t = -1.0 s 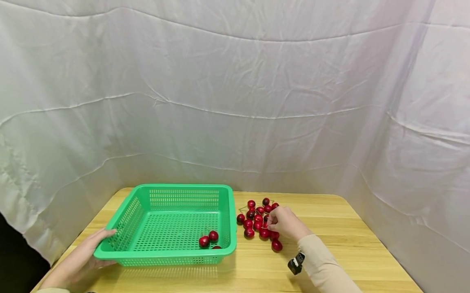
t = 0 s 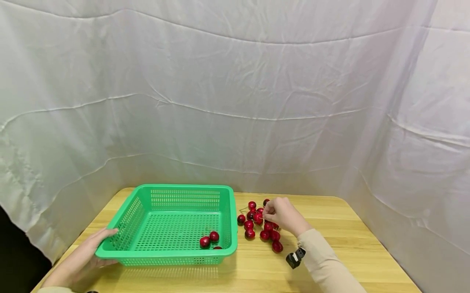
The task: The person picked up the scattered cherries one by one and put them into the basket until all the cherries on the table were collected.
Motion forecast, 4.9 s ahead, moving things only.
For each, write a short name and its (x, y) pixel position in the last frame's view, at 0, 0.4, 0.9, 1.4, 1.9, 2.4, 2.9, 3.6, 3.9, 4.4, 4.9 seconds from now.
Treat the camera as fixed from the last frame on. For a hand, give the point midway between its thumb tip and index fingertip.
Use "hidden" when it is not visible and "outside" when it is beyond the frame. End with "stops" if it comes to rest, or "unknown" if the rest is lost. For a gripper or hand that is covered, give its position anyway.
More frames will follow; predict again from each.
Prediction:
red cherry: (258, 218) (252, 212) (242, 208) (239, 209) (226, 211) (223, 221) (218, 232) stops
right hand: (266, 217) (260, 211) (249, 208) (239, 206) (228, 208) (223, 215) (221, 217) (240, 211) (248, 212) (251, 218) (249, 221)

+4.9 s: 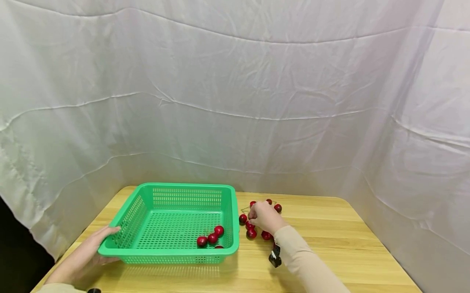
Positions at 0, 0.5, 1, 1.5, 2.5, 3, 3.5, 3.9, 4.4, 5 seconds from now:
red cherry: hidden hidden hidden hidden (256, 221) (249, 216) (242, 210) (231, 206) (221, 219) (218, 227)
right hand: (251, 221) (252, 222) (252, 221) (257, 220) (259, 219) (255, 212) (245, 205) (233, 204) (224, 211) (220, 218)

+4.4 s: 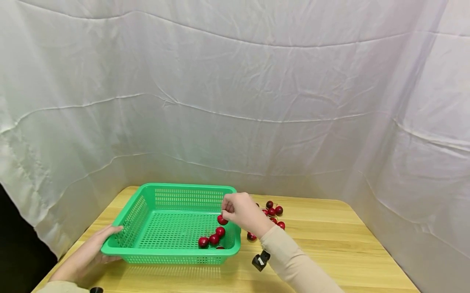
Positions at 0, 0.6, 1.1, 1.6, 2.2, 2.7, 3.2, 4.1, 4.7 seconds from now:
red cherry: (222, 220) (219, 228) (220, 232) stops
right hand: (225, 212) (221, 219) (222, 220) (234, 212) (252, 210) (252, 212) (252, 216) (254, 215) (253, 212)

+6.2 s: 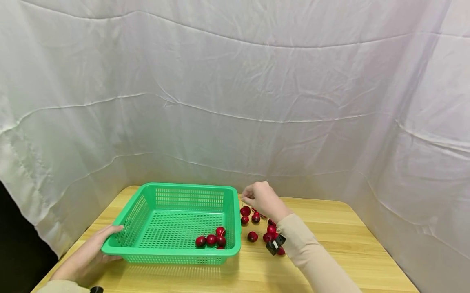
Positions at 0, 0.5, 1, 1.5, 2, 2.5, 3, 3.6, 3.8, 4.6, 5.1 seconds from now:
red cherry: (245, 211) (237, 213) (234, 217) (224, 225) (218, 228) (214, 229) (206, 226) stops
right hand: (243, 199) (234, 202) (228, 207) (218, 215) (218, 214) (216, 213) (211, 222) (221, 216) (228, 214) (259, 216) (274, 215)

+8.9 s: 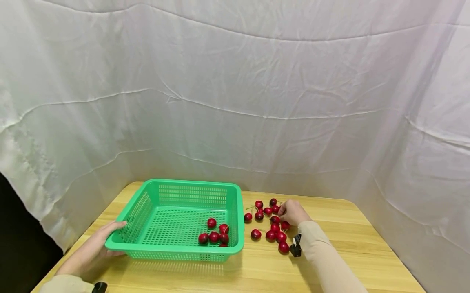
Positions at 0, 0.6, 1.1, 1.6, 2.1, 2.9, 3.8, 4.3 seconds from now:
pair of red cherries: (272, 216) (270, 216) (270, 214) (271, 214) (270, 213) (252, 203) (228, 203) (226, 208)
right hand: (281, 219) (282, 220) (282, 218) (283, 215) (281, 213) (263, 202) (236, 199) (231, 201)

